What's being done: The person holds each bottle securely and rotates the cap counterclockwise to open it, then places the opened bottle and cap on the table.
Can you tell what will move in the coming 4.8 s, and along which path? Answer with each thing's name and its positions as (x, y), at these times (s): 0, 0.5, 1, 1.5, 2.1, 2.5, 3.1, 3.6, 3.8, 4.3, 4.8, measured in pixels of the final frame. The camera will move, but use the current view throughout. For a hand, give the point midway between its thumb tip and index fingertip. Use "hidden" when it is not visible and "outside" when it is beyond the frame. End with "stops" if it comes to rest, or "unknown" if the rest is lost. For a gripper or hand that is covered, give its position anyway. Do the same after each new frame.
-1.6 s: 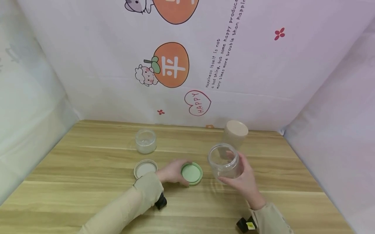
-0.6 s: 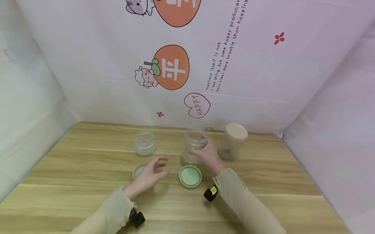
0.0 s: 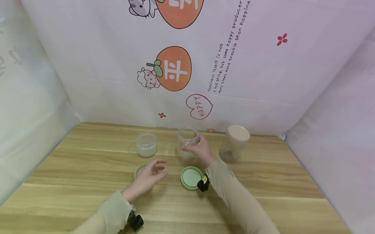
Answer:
tall clear plastic jar: (234, 146) (234, 146) (234, 146) (234, 146) (234, 146) (234, 146) (234, 146) (235, 145) (234, 145) (233, 151) (229, 166)
beige screw lid: (238, 134) (238, 134) (238, 134) (238, 134) (238, 134) (238, 134) (238, 134) (239, 133) (238, 133) (235, 137) (229, 150)
left hand: (170, 167) (172, 166) (172, 165) (175, 166) (184, 168) (189, 168) (196, 164) (199, 160) (201, 159) (207, 160) (204, 160)
right hand: (191, 140) (189, 141) (198, 139) (210, 149) (236, 156) (245, 153) (243, 146) (236, 143) (235, 144) (235, 150) (231, 166)

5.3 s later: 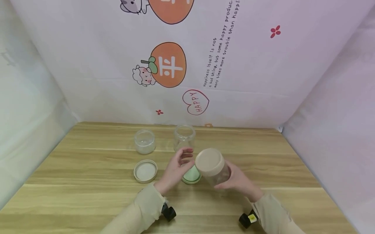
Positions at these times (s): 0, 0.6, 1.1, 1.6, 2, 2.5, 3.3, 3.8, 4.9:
tall clear plastic jar: (217, 172) (210, 178) (208, 178) (205, 177) (200, 175) (207, 181) (205, 181) stops
beige screw lid: (210, 161) (199, 169) (197, 171) (194, 168) (189, 165) (193, 177) (190, 179) stops
left hand: (198, 155) (208, 167) (210, 171) (207, 167) (199, 159) (202, 184) (200, 184) (201, 176) (195, 184)
right hand: (217, 173) (210, 178) (207, 179) (204, 179) (202, 176) (207, 181) (205, 183) (205, 182) (206, 180)

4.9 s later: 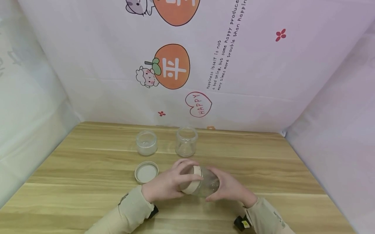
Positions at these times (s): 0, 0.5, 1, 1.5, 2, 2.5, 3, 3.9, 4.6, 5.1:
tall clear plastic jar: (206, 183) (206, 184) (208, 182) (208, 184) (218, 184) (266, 166) (286, 168) (281, 169) (269, 159) (245, 145)
beige screw lid: (192, 179) (190, 181) (193, 178) (192, 181) (190, 178) (219, 179) (234, 176) (233, 179) stops
left hand: (197, 187) (201, 185) (201, 182) (199, 188) (201, 179) (227, 178) (240, 174) (239, 179) (237, 175) (212, 177)
right hand: (208, 183) (207, 185) (209, 183) (209, 185) (224, 184) (266, 167) (285, 168) (280, 169) (269, 157) (245, 142)

